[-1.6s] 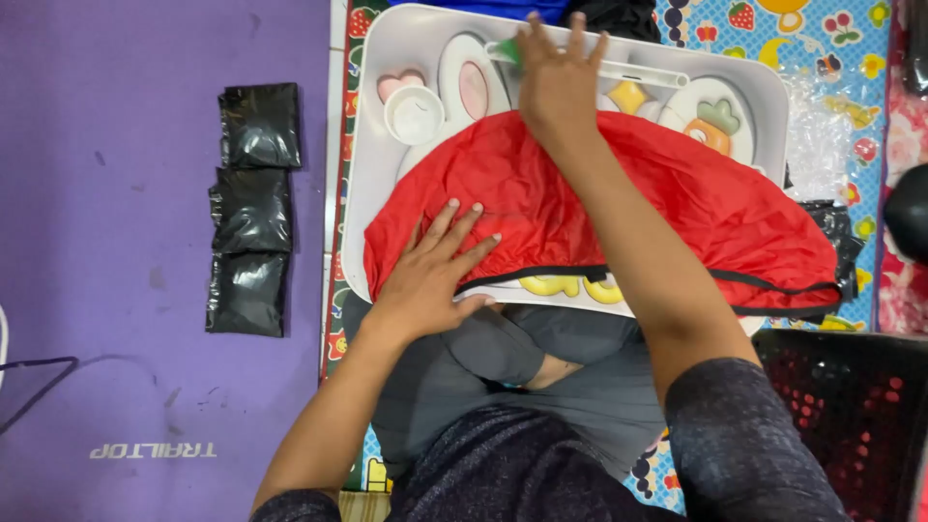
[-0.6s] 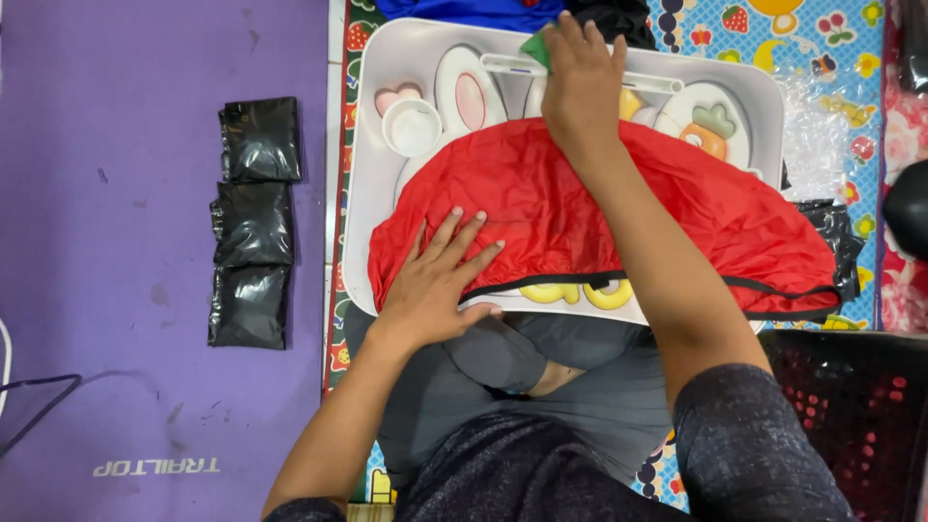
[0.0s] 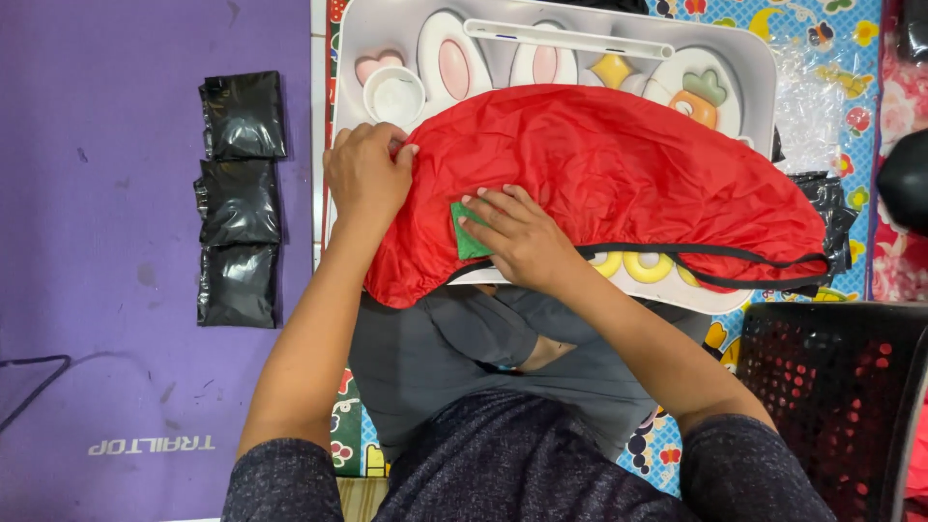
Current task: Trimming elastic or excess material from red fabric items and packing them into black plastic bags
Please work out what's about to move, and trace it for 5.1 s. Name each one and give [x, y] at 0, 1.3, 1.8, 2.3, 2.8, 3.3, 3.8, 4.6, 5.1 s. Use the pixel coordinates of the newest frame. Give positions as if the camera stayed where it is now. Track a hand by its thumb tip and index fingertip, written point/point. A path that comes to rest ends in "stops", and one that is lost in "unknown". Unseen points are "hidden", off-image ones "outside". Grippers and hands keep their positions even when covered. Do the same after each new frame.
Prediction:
red fabric cover with black elastic trim: [594, 177] [610, 163] [600, 158] [597, 157] [589, 160] [582, 167] stops
green scouring pad: [468, 231] [474, 67] [432, 127] [432, 125] [445, 64] [452, 110] [454, 104] [461, 98] [505, 160]
left hand: [415, 152]/[403, 145] [388, 148]/[394, 144] [400, 152]/[389, 127] [416, 164]/[417, 142] [416, 164]/[417, 146] [414, 168]/[415, 127] [420, 164]/[403, 126] [424, 189]/[419, 149] [393, 203]/[381, 157]
right hand: [485, 234]/[460, 219] [485, 77]/[477, 56] [457, 133]/[428, 110] [435, 128]/[425, 104] [444, 60]/[445, 45] [455, 121]/[449, 100] [459, 112]/[457, 93] [463, 106]/[461, 86] [506, 161]/[504, 149]

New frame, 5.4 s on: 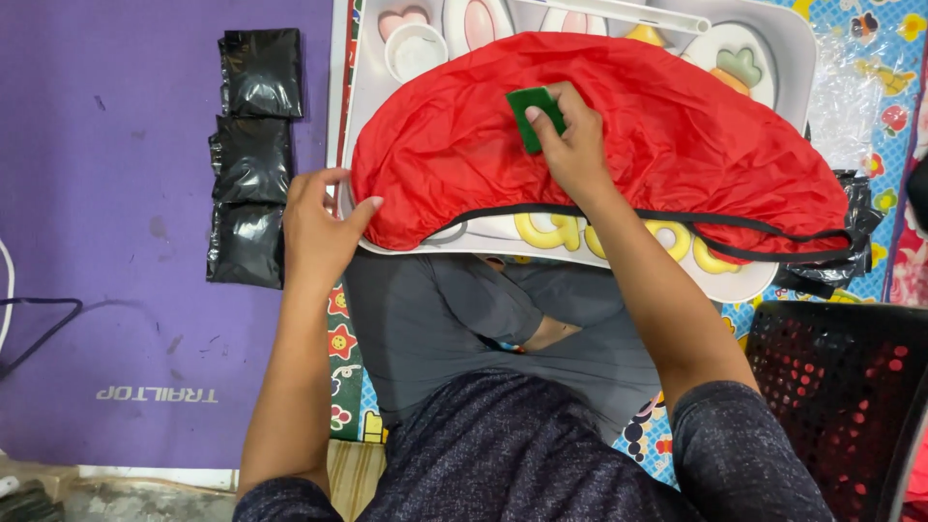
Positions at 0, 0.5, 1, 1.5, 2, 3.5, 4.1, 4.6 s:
red fabric cover with black elastic trim: [612, 133] [614, 137] [603, 131] [611, 137] [562, 129] [527, 150] [514, 135] [548, 149]
green scouring pad: [535, 116] [545, 103] [475, 101] [609, 185] [609, 184] [492, 50] [666, 123] [618, 271]
left hand: [373, 206]/[348, 177] [317, 178]/[322, 175] [356, 195]/[357, 194] [340, 190]/[328, 187] [335, 187]/[301, 160] [347, 212]/[329, 183] [301, 199]/[292, 174] [375, 229]/[328, 146]
right hand: [533, 114]/[534, 102] [544, 97]/[544, 90] [480, 111]/[484, 95] [606, 178]/[614, 169] [603, 171]/[617, 189] [466, 54]/[465, 15] [622, 104]/[649, 76] [539, 278]/[602, 208]

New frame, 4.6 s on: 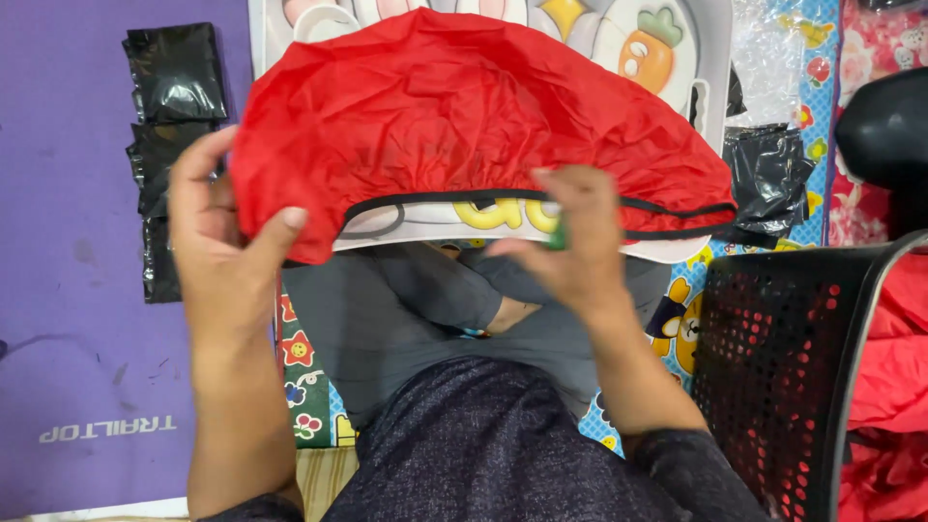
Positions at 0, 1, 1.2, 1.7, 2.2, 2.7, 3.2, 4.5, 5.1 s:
red fabric cover with black elastic trim: [471, 116] [379, 18] [428, 73] [437, 75] [426, 87] [428, 81] [433, 91] [426, 94] [419, 95]
green scouring pad: [558, 232] [919, 62] [688, 173] [691, 184] [663, 221] [661, 242] [662, 237] [734, 133] [743, 143]
left hand: [302, 220]/[233, 136] [300, 106]/[345, 86] [394, 150]/[409, 138] [446, 164]/[459, 138] [475, 165]/[486, 149] [471, 142]/[481, 150] [605, 200]/[608, 162] [583, 205]/[581, 139] [582, 208]/[578, 140]
right hand: [483, 250]/[534, 170] [830, 51]/[826, 65] [744, 121]/[711, 104] [664, 185]/[697, 140] [657, 214]/[648, 216] [651, 211]/[648, 209] [645, 216]/[639, 225] [720, 134]/[761, 107] [731, 140]/[767, 127]

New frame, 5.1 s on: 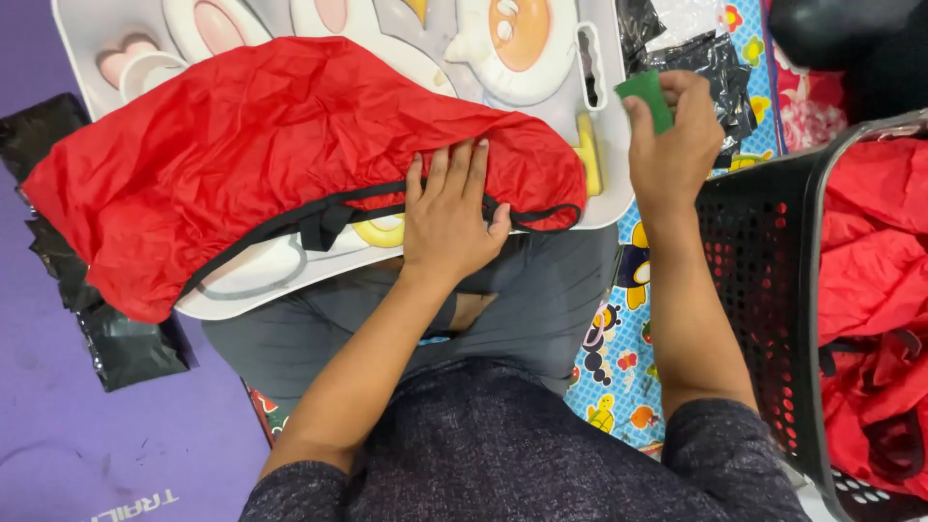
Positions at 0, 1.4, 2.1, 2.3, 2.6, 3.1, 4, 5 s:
red fabric cover with black elastic trim: [297, 142] [303, 130] [327, 114] [318, 112] [318, 113] [326, 124] [361, 141] [360, 141]
green scouring pad: [644, 101] [438, 34] [433, 80] [366, 182] [382, 120] [357, 46] [402, 110] hidden
left hand: [504, 207]/[478, 142] [409, 203]/[407, 168] [359, 236]/[351, 196] [378, 222]/[360, 189] [383, 229]/[363, 186] [403, 245]/[383, 200] [164, 152]/[138, 138] [301, 244]/[239, 156]
right hand: [633, 101]/[662, 81] [442, 46]/[434, 25] [436, 79]/[436, 62] [374, 176]/[383, 166] [381, 130]/[366, 119] [378, 48]/[375, 33] [411, 111]/[400, 92] unknown

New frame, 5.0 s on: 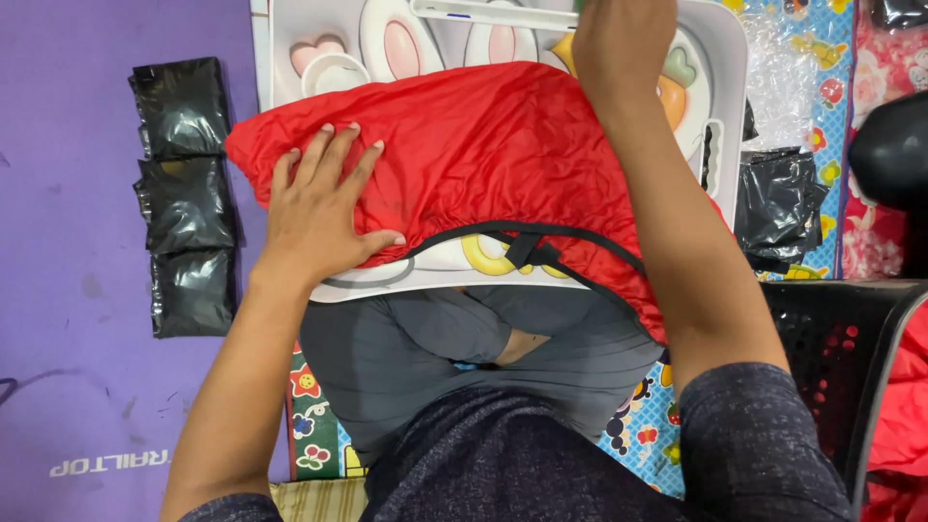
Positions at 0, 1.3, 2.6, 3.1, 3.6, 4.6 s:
red fabric cover with black elastic trim: [486, 160] [485, 184] [463, 159] [471, 181] [496, 163] [518, 162]
green scouring pad: hidden [422, 116] [483, 41] [487, 134] [551, 182] [720, 365]
left hand: [399, 238]/[373, 143] [279, 159]/[293, 164] [262, 194]/[224, 192] [214, 198]/[211, 210] [464, 206]/[468, 163] [485, 203]/[498, 179]

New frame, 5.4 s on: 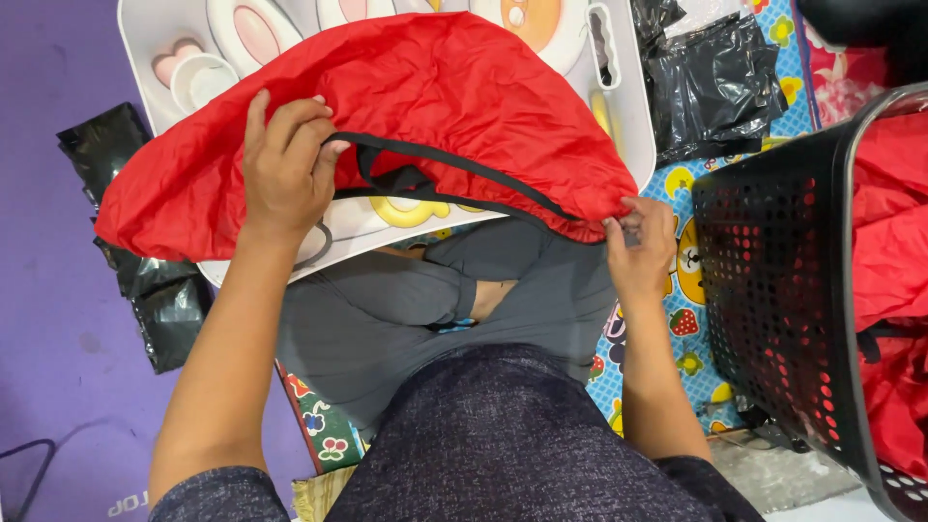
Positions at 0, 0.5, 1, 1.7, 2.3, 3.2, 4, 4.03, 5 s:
red fabric cover with black elastic trim: [384, 101] [434, 118] [422, 101] [368, 96] [351, 116] [396, 102] [378, 112] [380, 111] [385, 107]
green scouring pad: [658, 266] [634, 275] hidden hidden hidden hidden hidden hidden hidden
left hand: [348, 133]/[334, 129] [287, 181]/[315, 147] [178, 262]/[172, 215] [140, 258]/[120, 234] [119, 271]/[104, 252] [160, 231]/[156, 233] [130, 256]/[133, 227] [145, 250]/[136, 231] [132, 251]/[119, 250]
right hand: [601, 223]/[627, 199] [713, 189]/[741, 154] [743, 112]/[736, 87] [680, 119]/[679, 101] [521, 111]/[492, 67] [244, 115]/[227, 77] [212, 102]/[231, 100] [212, 102]/[232, 99] [278, 182]/[236, 133]

